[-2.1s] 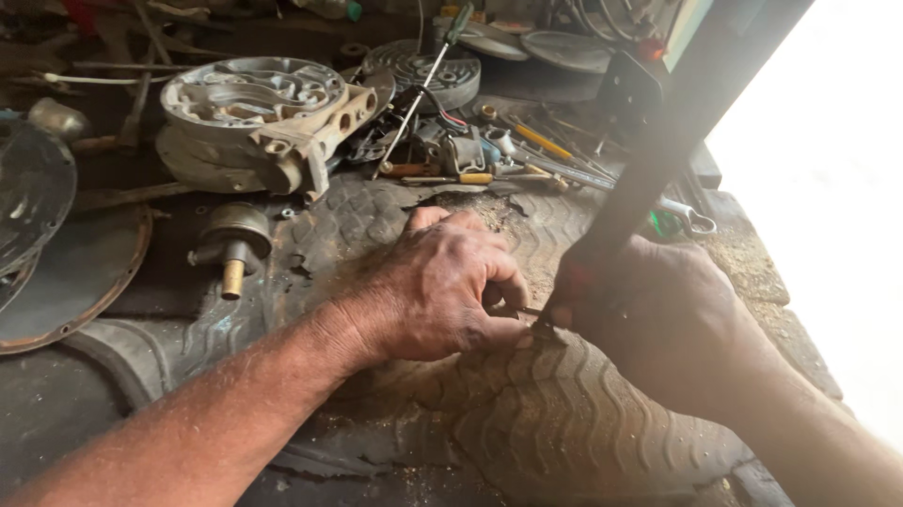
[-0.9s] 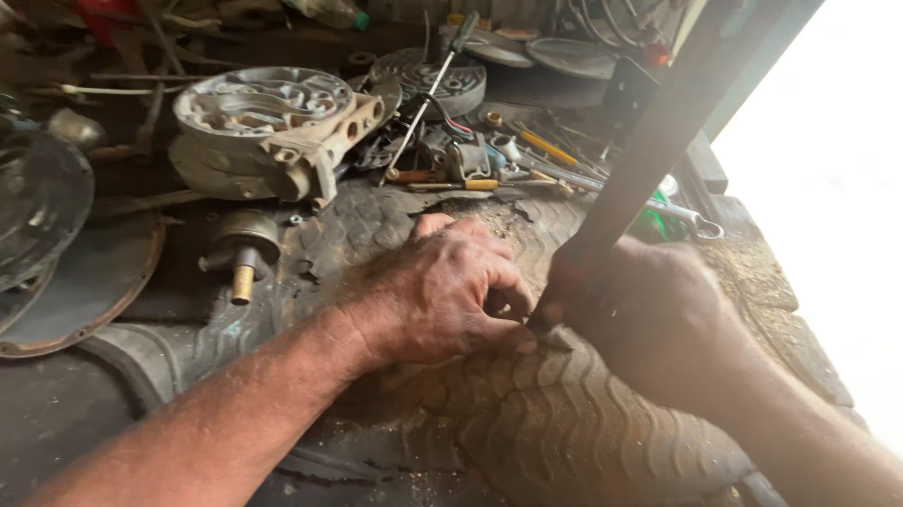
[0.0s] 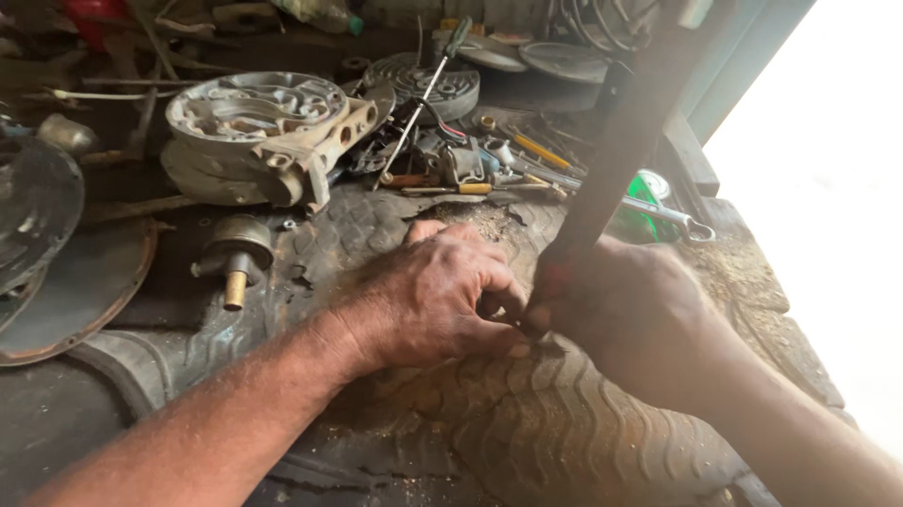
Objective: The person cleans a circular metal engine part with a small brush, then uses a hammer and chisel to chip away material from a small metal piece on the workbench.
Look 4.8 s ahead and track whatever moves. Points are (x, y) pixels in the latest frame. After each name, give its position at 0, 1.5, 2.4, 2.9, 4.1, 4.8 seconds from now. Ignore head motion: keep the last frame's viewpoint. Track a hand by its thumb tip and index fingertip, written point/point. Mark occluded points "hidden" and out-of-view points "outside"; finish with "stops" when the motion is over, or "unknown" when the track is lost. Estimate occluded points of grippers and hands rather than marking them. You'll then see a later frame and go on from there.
long flat dark steel blade: (622, 155) (707, 138) (685, 141) (673, 145) (708, 137) (675, 136)
small forked metal piece: (516, 323) (536, 320) (505, 295) stops
left hand: (536, 359)/(513, 309) (525, 315)/(485, 319) (503, 302)/(479, 312) (506, 305)/(477, 313) (502, 299)/(472, 315) (501, 304)/(469, 315)
right hand: (536, 317)/(530, 307) (581, 264)/(587, 258) (534, 263)/(555, 276) (551, 271)/(559, 275) (548, 250)/(560, 252) (548, 276)/(566, 284)

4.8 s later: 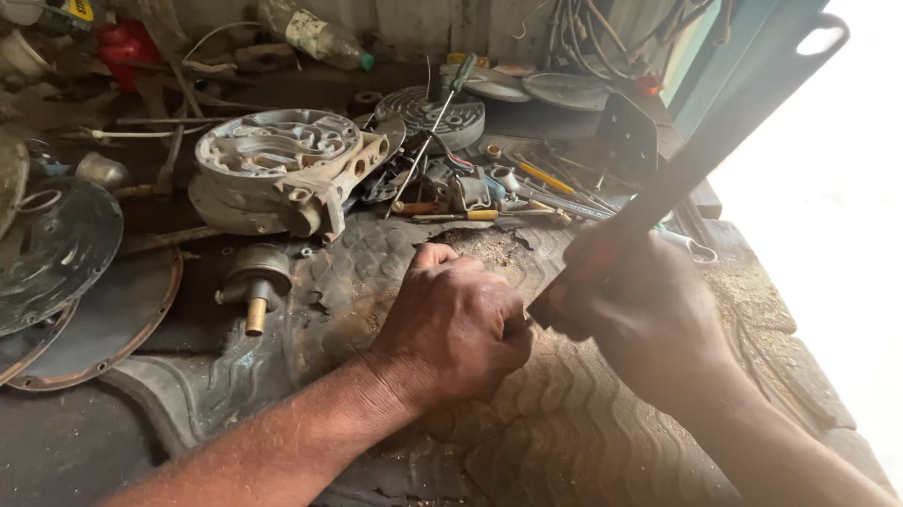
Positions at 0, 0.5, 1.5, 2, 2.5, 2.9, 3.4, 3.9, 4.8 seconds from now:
long flat dark steel blade: (683, 169) (710, 154) (670, 161) (695, 166) (686, 154) (649, 167) (694, 205) (750, 192) (723, 183)
left hand: (516, 329)/(486, 339) (509, 319)/(484, 341) (520, 329)/(491, 341) (518, 335)/(486, 342) (527, 328)/(498, 333) (526, 327)/(502, 324) (511, 317)/(528, 280) (523, 334)/(522, 308) (511, 323)/(488, 331)
right hand: (561, 302)/(580, 309) (562, 258)/(558, 251) (558, 295)/(570, 301) (573, 278)/(586, 286) (564, 275)/(577, 270) (561, 291)/(569, 278) (546, 309)/(568, 304) (600, 268)/(612, 254) (568, 288)/(573, 273)

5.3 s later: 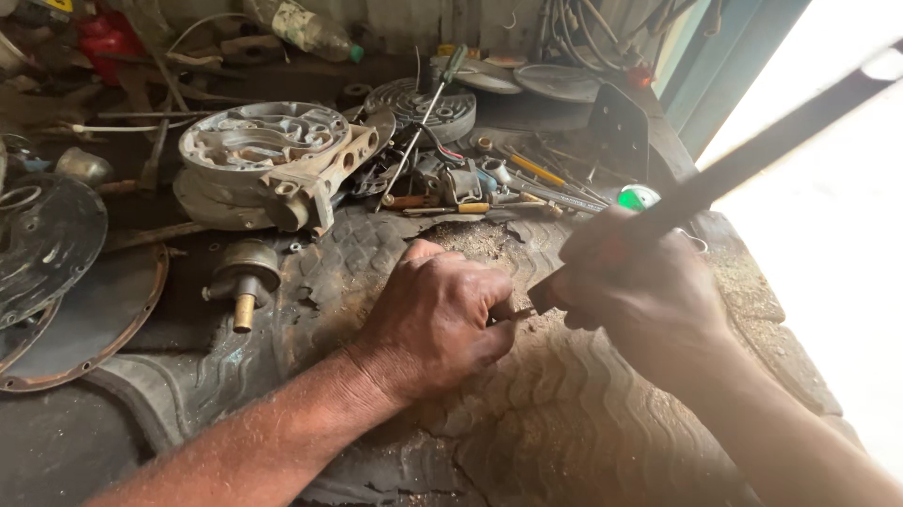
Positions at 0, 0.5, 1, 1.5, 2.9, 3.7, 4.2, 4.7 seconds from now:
long flat dark steel blade: (720, 177) (746, 193) (741, 168) (734, 201) (710, 197) (731, 202) (710, 201) (696, 198)
left hand: (512, 325)/(480, 324) (507, 323)/(481, 327) (518, 315)/(499, 288) (518, 332)/(511, 298) (532, 305)/(487, 323) (523, 320)/(483, 327) (513, 311)/(484, 319) (520, 312)/(489, 320)
right hand: (562, 276)/(577, 267) (574, 265)/(582, 260) (566, 275)/(595, 254) (562, 283)/(578, 269) (548, 282)/(570, 276) (566, 276)/(570, 251) (559, 288)/(561, 277) (547, 291)/(549, 280)

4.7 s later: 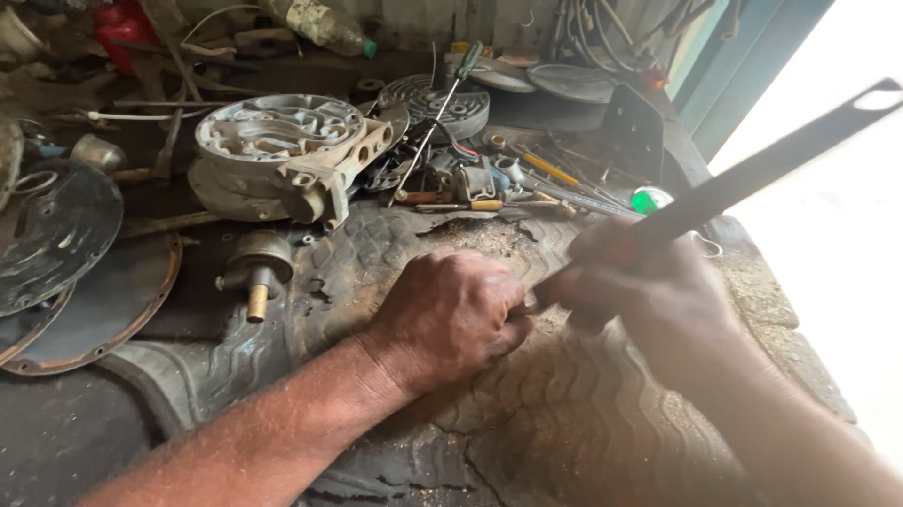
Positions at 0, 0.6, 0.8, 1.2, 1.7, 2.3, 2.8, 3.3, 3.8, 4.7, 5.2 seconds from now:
long flat dark steel blade: (717, 194) (740, 185) (731, 187) (718, 199) (734, 211) (713, 225) (759, 205) (716, 189) (686, 201) (686, 175) (677, 181)
small forked metal piece: (525, 304) (540, 306) (537, 305) (531, 307) (531, 303) (519, 309) (550, 316) (544, 320) (535, 324) (539, 316) (537, 316)
left hand: (534, 306)/(504, 313) (535, 310)/(506, 313) (534, 308)/(504, 312) (531, 307)/(496, 314) (523, 305)/(504, 312) (517, 300)/(509, 305) (527, 314)/(519, 283) (527, 336)/(505, 318) (533, 336)/(510, 321) (538, 335)/(505, 320) (545, 338)/(517, 321)
right hand: (563, 285)/(565, 274) (578, 267)/(582, 265) (583, 287)/(582, 281) (566, 269)/(576, 250) (579, 287)/(585, 276) (548, 278)/(562, 262) (608, 266)/(613, 258) (581, 293)/(587, 297) (563, 292)/(565, 274) (559, 300)/(550, 306) (563, 290)/(571, 290)

